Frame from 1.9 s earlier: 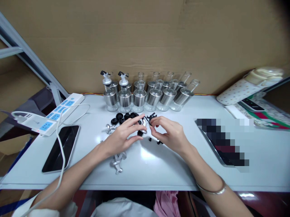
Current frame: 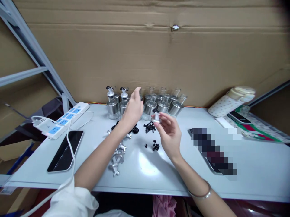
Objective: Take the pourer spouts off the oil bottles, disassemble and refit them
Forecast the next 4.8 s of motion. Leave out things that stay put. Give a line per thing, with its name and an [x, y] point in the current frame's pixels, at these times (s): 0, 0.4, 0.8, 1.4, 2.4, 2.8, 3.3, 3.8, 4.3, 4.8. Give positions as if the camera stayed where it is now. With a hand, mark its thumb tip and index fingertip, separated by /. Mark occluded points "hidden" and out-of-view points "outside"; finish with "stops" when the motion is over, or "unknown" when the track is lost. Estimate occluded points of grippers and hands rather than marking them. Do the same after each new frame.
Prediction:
silver pourer spout: [156, 118] [165, 118] [175, 117] [155, 119] [149, 122] [147, 127] [149, 131] [146, 132] [157, 105] [142, 93]
black spout lever: [155, 112] [166, 111] [181, 106] [161, 109] [152, 113] [148, 117] [149, 121] [146, 122] [160, 94] [143, 87]
glass oil bottle with steel sleeve: [139, 109] [140, 108] [146, 127] [143, 153] [142, 157] [141, 157] [142, 159] [146, 160] [145, 124] [138, 108]
left hand: [140, 102]/[142, 89] [141, 102]/[144, 93] [150, 115]/[141, 104] [145, 136]/[136, 124] [148, 139]/[143, 119] [147, 139]/[146, 125] [148, 140]/[145, 133] [147, 141]/[141, 130] [115, 119]/[110, 134] [110, 118]/[105, 131]
right hand: [156, 123]/[159, 115] [161, 124]/[162, 120] [174, 125]/[177, 116] [153, 137]/[158, 117] [148, 139]/[153, 125] [150, 140]/[149, 124] [151, 142]/[152, 132] [147, 146]/[149, 135] [150, 116]/[159, 106] [139, 97]/[141, 83]

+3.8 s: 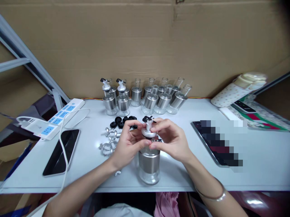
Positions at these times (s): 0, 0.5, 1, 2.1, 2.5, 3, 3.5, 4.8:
silver pourer spout: [149, 130] [159, 99] [140, 85] [139, 87] stops
black spout lever: [148, 119] [162, 85] [141, 78] [140, 81] stops
glass oil bottle with steel sleeve: [149, 161] [143, 123] [136, 103] stops
silver pourer spout: hidden [127, 132] [127, 132] [127, 132] [128, 132] [129, 130] [139, 127] [145, 131]
left hand: [150, 141]/[142, 128] [112, 117]/[107, 134] [105, 115]/[102, 130] [129, 128]/[128, 130] [125, 133]/[130, 132] [127, 129]/[133, 129] [137, 131]/[137, 130] [146, 145]/[149, 135]
right hand: [150, 146]/[152, 133] [153, 112]/[164, 99] [138, 90]/[139, 73] [144, 148]/[141, 130] [146, 147]/[141, 132] [145, 133]/[145, 129] [144, 131]/[146, 130] [149, 128]/[147, 129]

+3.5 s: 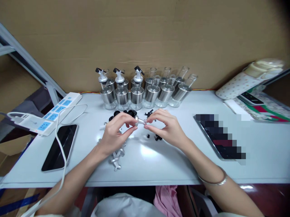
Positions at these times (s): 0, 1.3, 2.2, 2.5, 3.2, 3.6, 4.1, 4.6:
silver pourer spout: [139, 121] [145, 126] [143, 126] [144, 126] [145, 127] [146, 127] [147, 128] [148, 128]
left hand: [136, 126]/[137, 124] [146, 140]/[150, 130] [143, 137]/[146, 130] [143, 138]/[147, 131] [146, 141]/[147, 133] [146, 141]/[149, 134] [146, 141]/[149, 134] [148, 144]/[151, 135]
right hand: [144, 125]/[147, 124] [149, 123]/[148, 123] [149, 137]/[145, 138] [148, 135]/[145, 137] [150, 124]/[151, 122] [151, 125]/[150, 122] [150, 123]/[151, 126] [153, 125]/[141, 126]

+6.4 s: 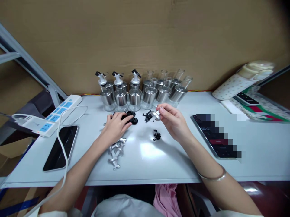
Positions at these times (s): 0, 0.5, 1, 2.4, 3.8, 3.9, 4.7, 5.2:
silver pourer spout: [156, 115] [157, 114] [153, 114] [146, 129] [146, 126] [145, 126] [142, 125] [139, 129]
black round ribbed stopper: [125, 117] [125, 117] [135, 116] [141, 131] [141, 127] [141, 126] [140, 127] [139, 133]
left hand: [130, 122]/[132, 117] [129, 123]/[131, 118] [132, 126]/[135, 122] [138, 136]/[139, 135] [137, 126]/[141, 121] [138, 126]/[140, 122] [139, 131]/[136, 126] [138, 138]/[130, 131]
right hand: [159, 109]/[158, 111] [160, 107]/[160, 109] [158, 107]/[156, 110] [148, 130]/[154, 128] [144, 124]/[144, 125] [144, 123]/[144, 123] [142, 131]/[140, 124] [143, 138]/[141, 131]

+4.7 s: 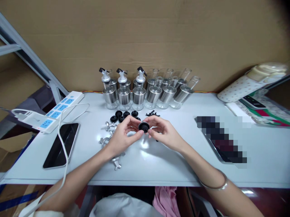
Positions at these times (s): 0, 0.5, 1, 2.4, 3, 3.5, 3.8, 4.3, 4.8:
silver pourer spout: [146, 125] [143, 130] [144, 131] [142, 121] [144, 123] [145, 123] [144, 123] [145, 123] [145, 125]
black round ribbed stopper: [144, 127] [142, 133] [144, 135] [139, 128] [142, 131] [143, 131] [143, 131] [142, 132] [144, 135]
black spout lever: hidden hidden hidden [156, 117] [151, 118] [149, 117] [148, 117] [148, 118] [147, 120]
left hand: [143, 132]/[140, 126] [142, 138]/[133, 131] [140, 141]/[133, 133] [139, 131]/[145, 126] [144, 134]/[149, 127] [144, 135]/[148, 128] [144, 133]/[147, 127] [144, 134]/[148, 128] [146, 138]/[148, 129]
right hand: [146, 131]/[144, 124] [147, 138]/[145, 132] [149, 140]/[151, 135] [159, 117]/[157, 116] [156, 118]/[155, 120] [153, 120]/[152, 122] [152, 122]/[151, 125] [153, 122]/[151, 124] [151, 127]/[152, 129]

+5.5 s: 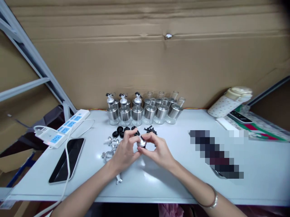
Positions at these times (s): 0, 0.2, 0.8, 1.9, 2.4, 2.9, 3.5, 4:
silver pourer spout: [142, 142] [146, 132] [158, 96] [166, 118] [152, 123] [150, 124] [148, 125] [169, 97]
black round ribbed stopper: [142, 147] [149, 136] hidden [163, 122] [150, 128] [148, 127] hidden hidden
black spout lever: [138, 134] [141, 125] [158, 91] [173, 112] [157, 115] [154, 114] [151, 118] [176, 88]
glass oil bottle with steel sleeve: [149, 113] [149, 113] [148, 112] [145, 148] [144, 149] [144, 148] [145, 147] [155, 113]
left hand: [139, 145]/[140, 140] [138, 142]/[139, 135] [136, 144]/[142, 141] [148, 158]/[141, 135] [147, 157]/[141, 135] [148, 157]/[142, 135] [149, 158]/[142, 134] [141, 147]/[137, 129]
right hand: [139, 146]/[143, 141] [145, 136]/[143, 130] [150, 102]/[151, 94] [155, 132]/[161, 114] [146, 134]/[144, 121] [145, 134]/[142, 121] [146, 133]/[140, 127] [161, 103]/[171, 91]

